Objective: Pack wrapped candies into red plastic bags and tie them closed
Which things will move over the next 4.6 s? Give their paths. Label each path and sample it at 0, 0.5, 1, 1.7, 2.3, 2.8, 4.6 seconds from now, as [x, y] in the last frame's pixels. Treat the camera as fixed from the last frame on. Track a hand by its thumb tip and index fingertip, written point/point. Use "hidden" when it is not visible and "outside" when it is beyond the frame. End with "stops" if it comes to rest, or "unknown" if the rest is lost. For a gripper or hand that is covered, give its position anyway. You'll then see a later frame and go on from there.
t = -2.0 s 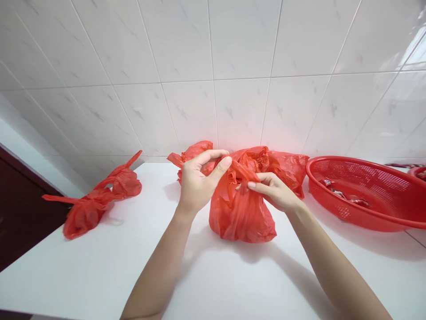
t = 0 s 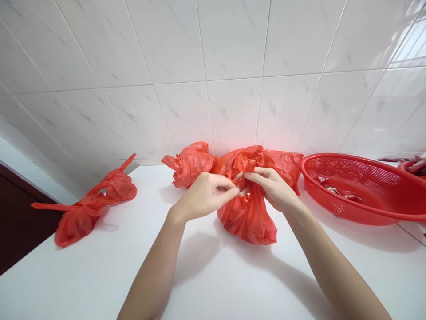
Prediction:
left hand: [240, 189]/[242, 196] [245, 172]/[250, 187] [242, 172]/[235, 176] [230, 166]/[226, 166] [246, 179]/[246, 168] [247, 178]/[243, 167] unknown
right hand: [242, 173]/[245, 185] [249, 176]/[247, 181] [250, 187]/[246, 192] [253, 195]/[252, 201] [248, 177]/[253, 182] [243, 183]/[246, 183] [299, 168]/[295, 169]

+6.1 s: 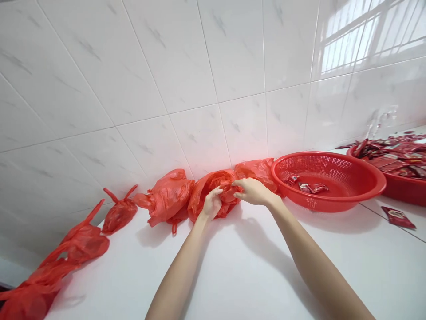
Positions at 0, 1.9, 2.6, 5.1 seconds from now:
red plastic bag with loop handles: hidden [257, 186] [221, 186] [257, 243]
left hand: [223, 190]/[221, 190] [230, 185]/[233, 184] [222, 183]/[222, 185] [237, 250]/[247, 246]
right hand: [236, 194]/[231, 187] [270, 154]/[271, 152] [226, 207]/[224, 170] [278, 242]/[250, 222]

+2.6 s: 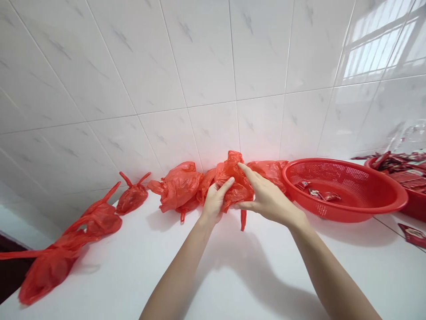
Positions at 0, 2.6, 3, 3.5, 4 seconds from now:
red plastic bag with loop handles: [233, 181] [259, 242] [260, 248] [262, 241] [272, 236]
left hand: [236, 177]/[235, 180] [244, 244]/[254, 242] [237, 242]/[239, 238] [228, 247]/[233, 237] [246, 229]/[248, 233]
right hand: [238, 201]/[239, 166] [283, 243]/[256, 221] [274, 244]/[253, 236] [292, 244]/[263, 225] [279, 234]/[270, 224]

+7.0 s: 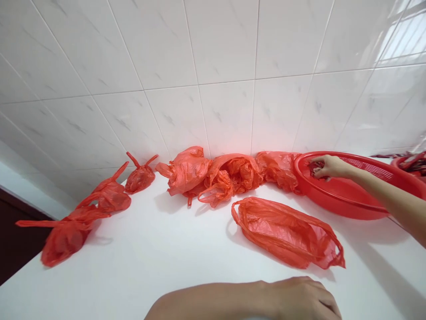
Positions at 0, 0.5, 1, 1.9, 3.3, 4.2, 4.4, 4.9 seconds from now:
red plastic bag with loop handles: [288, 233] [284, 234] [260, 238] [260, 232] stops
handful of red wrapped candies: [315, 167] [280, 222] [255, 236] [258, 230] [265, 231] [258, 233] stops
left hand: outside [243, 224]/[247, 216] [221, 236]/[230, 212] [245, 232]/[246, 214] [255, 243]/[258, 237] [251, 236]/[257, 236] [250, 229]/[255, 232] [237, 245]/[249, 235]
right hand: [311, 172]/[306, 170] [284, 225]/[261, 218] [274, 238]/[244, 235] [274, 237]/[253, 222] [272, 217]/[269, 216] [272, 242]/[251, 225] [263, 236]/[252, 222] [269, 229]/[258, 224]

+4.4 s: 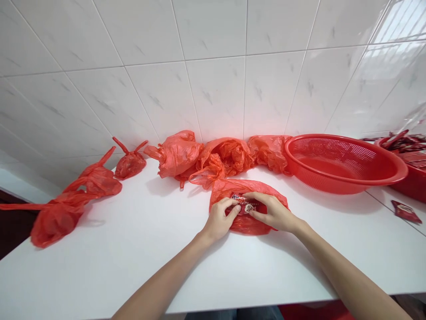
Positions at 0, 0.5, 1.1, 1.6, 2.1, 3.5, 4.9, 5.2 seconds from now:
handful of red wrapped candies: [244, 205] [241, 206] [240, 213] [245, 215] stops
left hand: [239, 206]/[243, 208] [227, 220]/[238, 211] [233, 215]/[239, 208] [231, 204]/[233, 201] [231, 199]/[232, 196] [238, 206]/[239, 205] stops
right hand: [251, 211]/[240, 199] [256, 205]/[246, 200] [250, 217]/[239, 214] [249, 212]/[238, 200] [248, 207]/[245, 197] stops

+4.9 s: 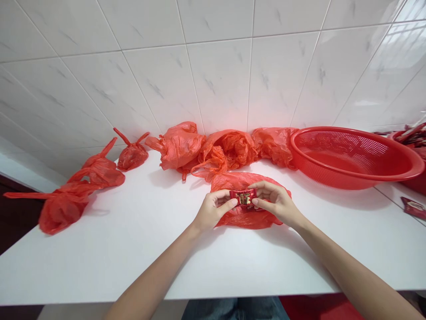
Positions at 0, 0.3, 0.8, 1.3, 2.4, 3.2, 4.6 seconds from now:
red plastic bag with loop handles: [249, 203] [249, 203] [249, 203] [249, 203] [249, 203] [248, 199] [246, 189]
handful of red wrapped candies: [249, 209] [249, 209] [249, 209] [249, 209] [249, 209] [249, 209] [242, 191]
left hand: [241, 201]/[241, 200] [241, 201]/[241, 200] [240, 201]/[240, 201] [240, 201]/[240, 201] [235, 200]/[238, 197] [209, 202]/[224, 197] [205, 187]/[207, 173]
right hand: [252, 199]/[248, 191] [252, 200]/[248, 190] [252, 200]/[248, 191] [251, 201]/[248, 192] [251, 198]/[247, 190] [278, 195]/[266, 198] [292, 179]/[278, 169]

